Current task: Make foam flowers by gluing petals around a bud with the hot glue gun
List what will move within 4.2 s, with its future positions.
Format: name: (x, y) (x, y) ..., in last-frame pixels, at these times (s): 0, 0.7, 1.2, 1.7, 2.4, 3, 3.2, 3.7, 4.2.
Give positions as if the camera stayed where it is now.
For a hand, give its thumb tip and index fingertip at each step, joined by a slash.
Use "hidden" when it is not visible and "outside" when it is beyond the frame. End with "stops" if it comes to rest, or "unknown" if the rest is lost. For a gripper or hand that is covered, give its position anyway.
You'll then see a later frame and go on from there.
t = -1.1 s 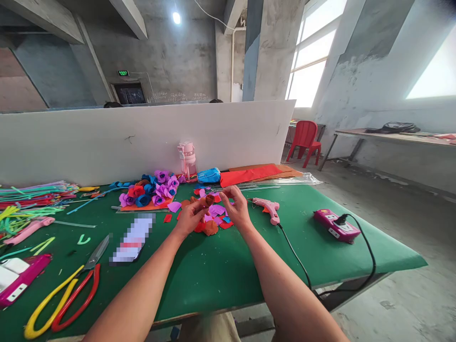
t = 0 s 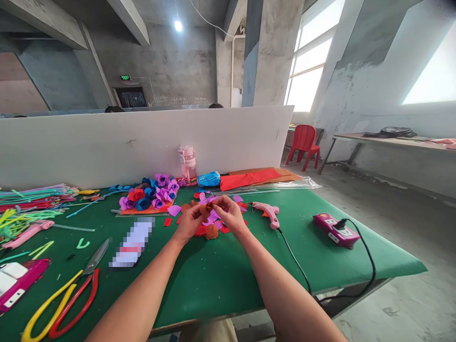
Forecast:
brown foam flower bud: (207, 208) (204, 210) (204, 211) (205, 212) (203, 207) (213, 215) (213, 217) (215, 215) (209, 216)
left hand: (211, 212)/(210, 215) (209, 212)/(207, 210) (209, 214)/(208, 211) (209, 213)/(208, 210) (202, 210)/(201, 208) (210, 217)/(210, 218) (211, 217)/(211, 218) (211, 220)/(212, 218) (216, 217)/(212, 218)
right hand: (213, 205)/(214, 206) (210, 208)/(210, 201) (207, 212)/(207, 208) (210, 213)/(207, 205) (208, 208)/(209, 212) (218, 218)/(215, 214) (218, 220)/(216, 216) (223, 220)/(220, 216) (217, 222)/(213, 221)

